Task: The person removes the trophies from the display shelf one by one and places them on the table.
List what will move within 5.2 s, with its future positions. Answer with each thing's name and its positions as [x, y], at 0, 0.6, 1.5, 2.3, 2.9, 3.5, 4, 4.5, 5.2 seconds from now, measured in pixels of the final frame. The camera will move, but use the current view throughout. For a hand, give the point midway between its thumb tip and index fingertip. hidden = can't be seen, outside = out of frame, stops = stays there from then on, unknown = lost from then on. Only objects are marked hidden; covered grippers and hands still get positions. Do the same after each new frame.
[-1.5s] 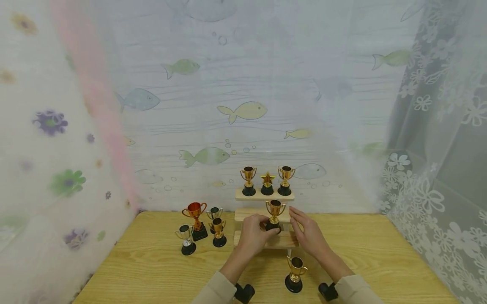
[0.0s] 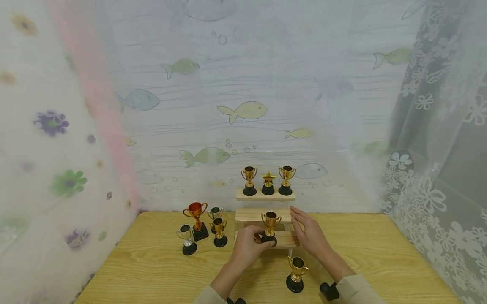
small gold cup trophy with black base: [270, 228] [272, 233] [273, 242] [272, 259] [273, 269] stops
left hand: [270, 238] [272, 242] [273, 253] [271, 270] [271, 279] [269, 280] [264, 274] [258, 258] [248, 215]

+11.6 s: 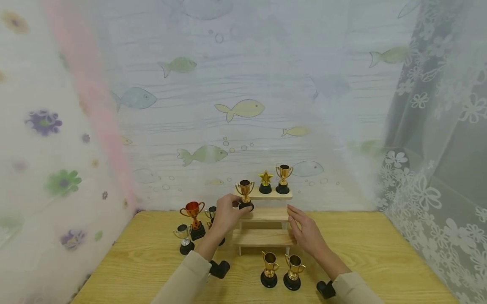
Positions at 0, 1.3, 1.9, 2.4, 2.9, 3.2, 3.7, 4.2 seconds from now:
small gold cup trophy with black base: [245, 195] [242, 214] [243, 224] [243, 231] [241, 238] [242, 243] [243, 252] [245, 258]
left hand: [246, 203] [244, 223] [245, 233] [244, 241] [243, 248] [243, 254] [243, 263] [244, 270]

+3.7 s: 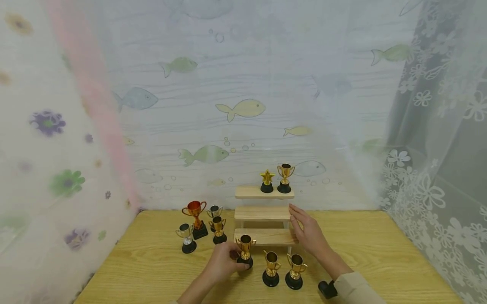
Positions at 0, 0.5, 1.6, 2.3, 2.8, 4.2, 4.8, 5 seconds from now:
small gold cup trophy with black base: [245, 251] [246, 258] [245, 264] stops
left hand: [244, 262] [246, 269] [242, 273] [230, 246] [235, 220] [260, 181] [264, 185] [264, 186]

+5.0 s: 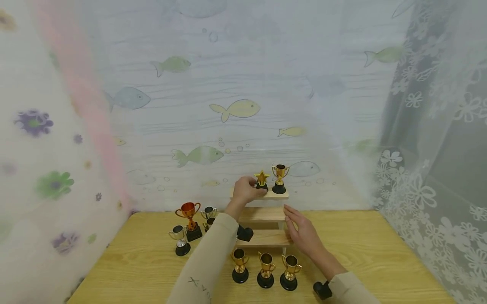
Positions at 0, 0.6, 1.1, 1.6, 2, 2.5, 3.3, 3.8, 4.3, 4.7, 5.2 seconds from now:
gold star trophy with black base: [262, 182] [259, 180] [253, 182] [245, 185] [240, 189] [236, 194] [229, 204] [225, 212] [222, 217] [220, 224] [219, 233]
left hand: [259, 187] [259, 187] [253, 190] [246, 193] [241, 199] [238, 203] [229, 210] [225, 217] [223, 224] [220, 230] [219, 239]

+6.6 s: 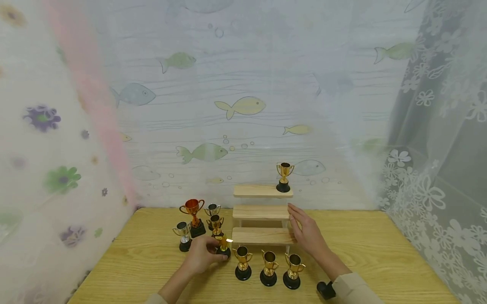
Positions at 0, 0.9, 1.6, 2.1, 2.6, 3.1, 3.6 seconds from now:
left hand: [223, 252] [222, 256] [219, 245] [221, 231] [236, 211] [250, 185] [269, 173]

